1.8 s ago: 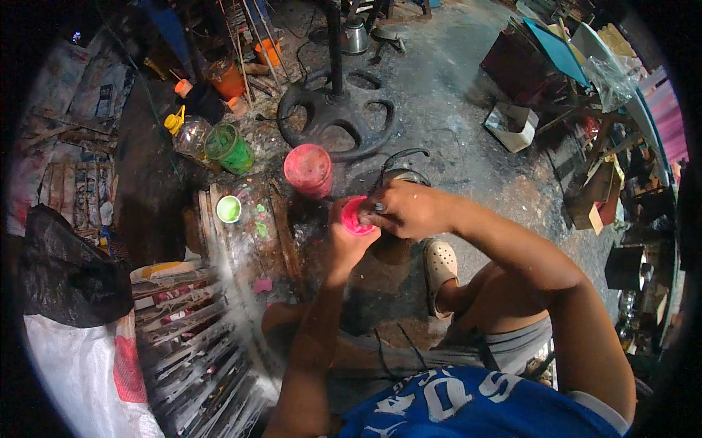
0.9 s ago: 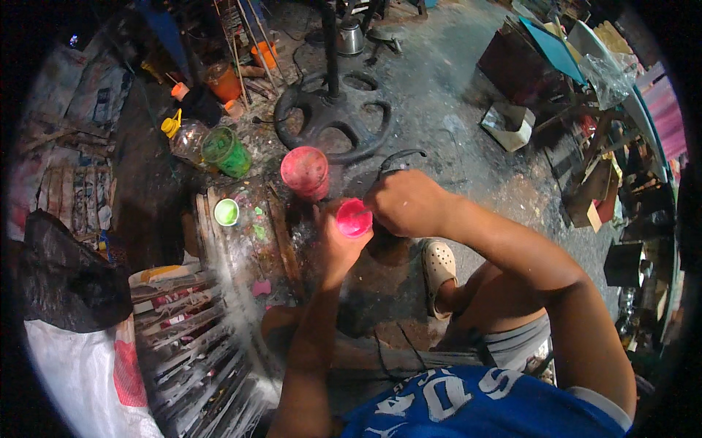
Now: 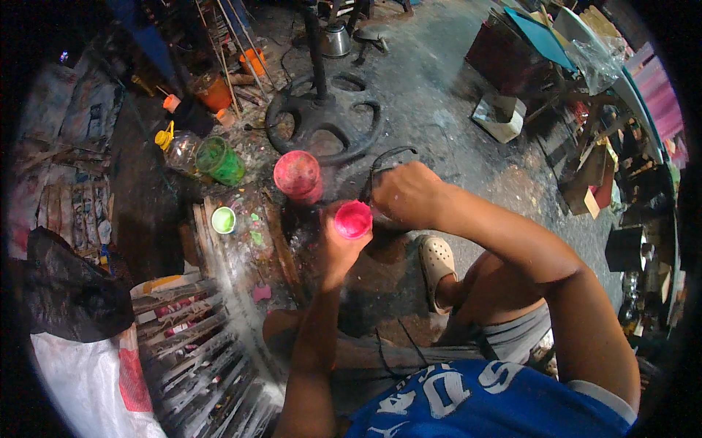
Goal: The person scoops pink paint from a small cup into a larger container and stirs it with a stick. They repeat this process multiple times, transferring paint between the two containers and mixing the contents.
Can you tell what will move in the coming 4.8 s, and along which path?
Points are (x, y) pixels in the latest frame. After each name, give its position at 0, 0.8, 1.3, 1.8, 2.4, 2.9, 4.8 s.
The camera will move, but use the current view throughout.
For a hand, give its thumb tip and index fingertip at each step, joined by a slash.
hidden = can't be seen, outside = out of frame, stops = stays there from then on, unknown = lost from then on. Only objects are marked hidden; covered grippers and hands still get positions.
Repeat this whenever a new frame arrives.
small cup of pink paint: (353, 220) (354, 223) (355, 217) (357, 218) (358, 213) (374, 205) (333, 222)
thin metal stirring stick: hidden (377, 222) (365, 229) (374, 217) (384, 203) (410, 187) (393, 204)
left hand: (370, 225)/(349, 204) (367, 231)/(349, 207) (372, 227)/(350, 202) (377, 222)/(360, 199) (374, 221)/(353, 198) (391, 213)/(369, 188) (351, 224)/(325, 208)
right hand: (390, 211)/(393, 204) (406, 222)/(400, 217) (392, 238)/(388, 231) (376, 216)/(381, 215) (398, 202)/(404, 198) (425, 184)/(426, 184) (405, 206)/(406, 205)

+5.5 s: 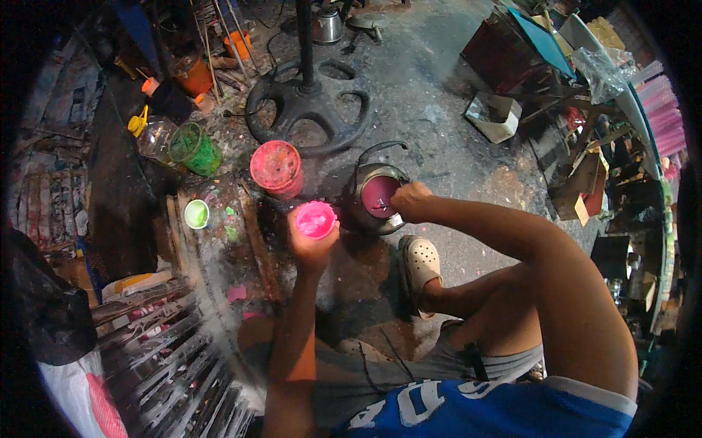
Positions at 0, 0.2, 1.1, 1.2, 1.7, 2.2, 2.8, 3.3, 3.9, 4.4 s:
small cup of pink paint: (316, 220) (316, 220) (306, 227) (305, 228) (304, 229) (309, 227) stops
thin metal stirring stick: (386, 205) (383, 192) (388, 206) (388, 204) (387, 200) (374, 193) (378, 203) (381, 211) (374, 207) (382, 195)
right hand: (403, 209)/(404, 209) (398, 195)/(399, 194) (407, 204)/(404, 201) (405, 203)/(403, 200) (396, 191)/(400, 189) (387, 193)/(390, 193) (399, 211)/(402, 212) (389, 204)/(389, 202) (383, 203)/(382, 198) (391, 186)/(393, 186)

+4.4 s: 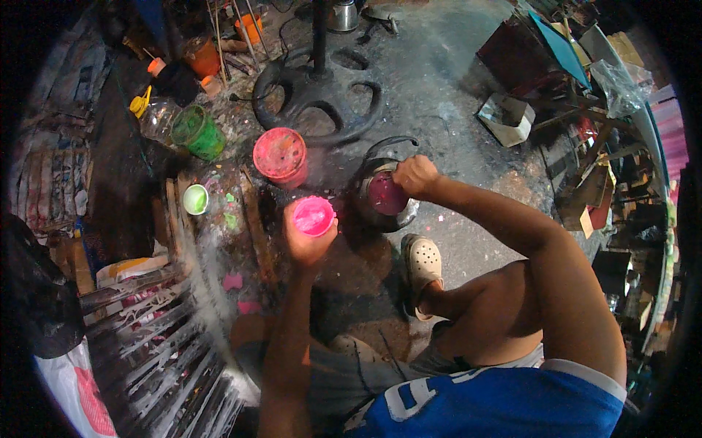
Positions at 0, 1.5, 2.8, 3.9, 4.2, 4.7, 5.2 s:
small cup of pink paint: (314, 216) (324, 211) (320, 213) (325, 234) (330, 236) (328, 242) (328, 242)
thin metal stirring stick: (388, 191) (393, 187) (390, 185) (412, 191) (418, 196) (420, 181) (431, 191)
left hand: (333, 219)/(304, 198) (342, 218)/(314, 195) (337, 217)/(311, 198) (337, 243)/(319, 221) (339, 247)/(322, 222) (347, 250)/(319, 219) (311, 241)/(310, 242)
right hand: (398, 182)/(400, 182) (406, 194)/(408, 191) (403, 191)/(401, 188) (433, 193)/(437, 191) (433, 199)/(439, 198) (445, 180)/(451, 180) (452, 191)/(455, 188)

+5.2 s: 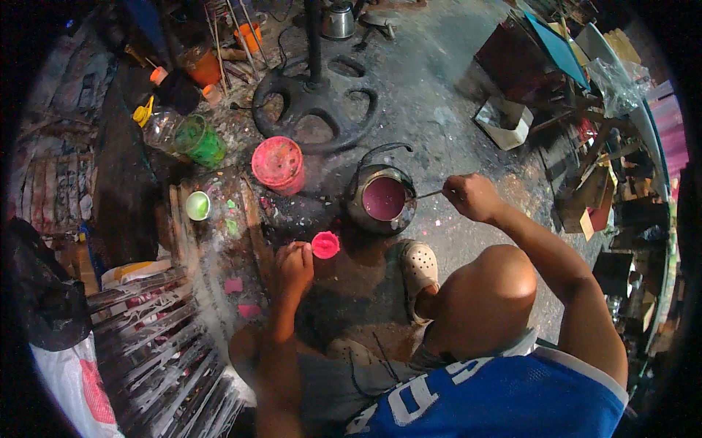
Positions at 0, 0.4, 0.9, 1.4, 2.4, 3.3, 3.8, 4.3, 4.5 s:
thin metal stirring stick: (426, 196) (406, 184) (287, 243) (287, 262) (285, 259) (291, 255) stops
left hand: (309, 246)/(308, 247) (301, 252)/(292, 234) (302, 249)/(287, 243) (283, 267)/(278, 265) (287, 260)/(282, 259) (293, 256)/(289, 251) stops
right hand: (446, 196)/(450, 193) (427, 184)/(430, 177) (299, 244)/(301, 233) (374, 173)/(361, 152) (378, 183)/(395, 185) (373, 193)/(393, 187) (382, 210)/(375, 207) (371, 208)/(378, 201) (368, 211)/(378, 202)

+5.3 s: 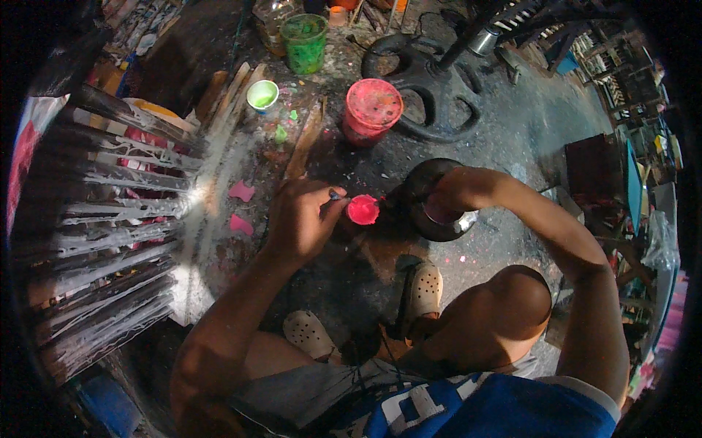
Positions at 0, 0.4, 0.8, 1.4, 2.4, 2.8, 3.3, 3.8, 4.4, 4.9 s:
small cup of pink paint: (363, 209) (363, 209) (363, 209) (363, 209) (358, 211) (356, 210) (360, 212) (355, 193) (398, 180) (424, 174)
thin metal stirring stick: (341, 198) (342, 196) (345, 190) (352, 182) (372, 202) (363, 207) (365, 202) (378, 177) (422, 155) (455, 149)
left hand: (342, 204)/(339, 194) (341, 201)/(338, 192) (341, 190)/(337, 183) (355, 196)/(343, 185) (371, 221)/(348, 194) (370, 222)/(350, 192) (371, 219)/(353, 198) (368, 202)/(349, 180) (412, 193)/(394, 159) (430, 188)/(418, 151)
right hand: (433, 204)/(443, 207) (442, 197)/(443, 193) (438, 165)/(441, 148) (355, 200)/(358, 185) (381, 206)/(380, 202) (376, 223)/(373, 219) (369, 209)/(369, 203) (378, 179)/(388, 174) (421, 160)/(433, 155) (451, 155)/(458, 151)

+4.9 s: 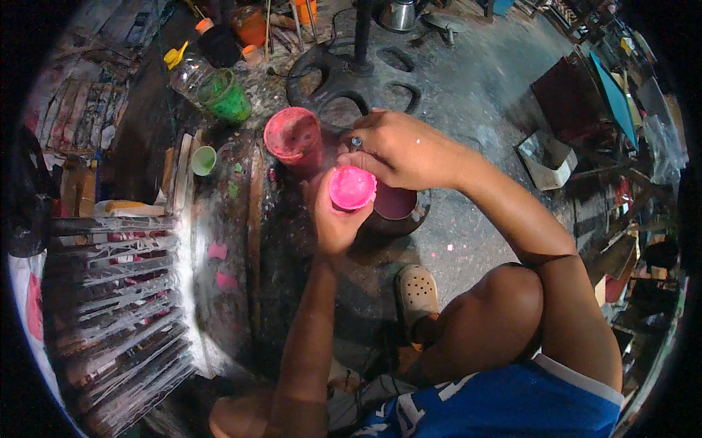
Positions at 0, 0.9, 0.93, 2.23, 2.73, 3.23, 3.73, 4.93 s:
small cup of pink paint: (352, 187) (359, 187) (359, 188) (364, 191) (372, 191) (375, 191) (377, 191) (356, 182)
thin metal stirring stick: (352, 157) (384, 157) (388, 155) (406, 157) (407, 160) (410, 162) (410, 167) hidden
left hand: (371, 196)/(340, 166) (377, 198)/(352, 166) (376, 197)/(352, 165) (366, 208)/(362, 169) (370, 207)/(371, 169) (371, 206)/(373, 168) (373, 205)/(374, 168) (373, 202)/(354, 163)
right hand: (345, 167)/(361, 155) (379, 153)/(390, 153) (386, 145)/(394, 147) (403, 143)/(412, 147) (403, 146)/(410, 147) (414, 157)/(411, 152) (419, 162)/(418, 158) (412, 184)/(417, 186)

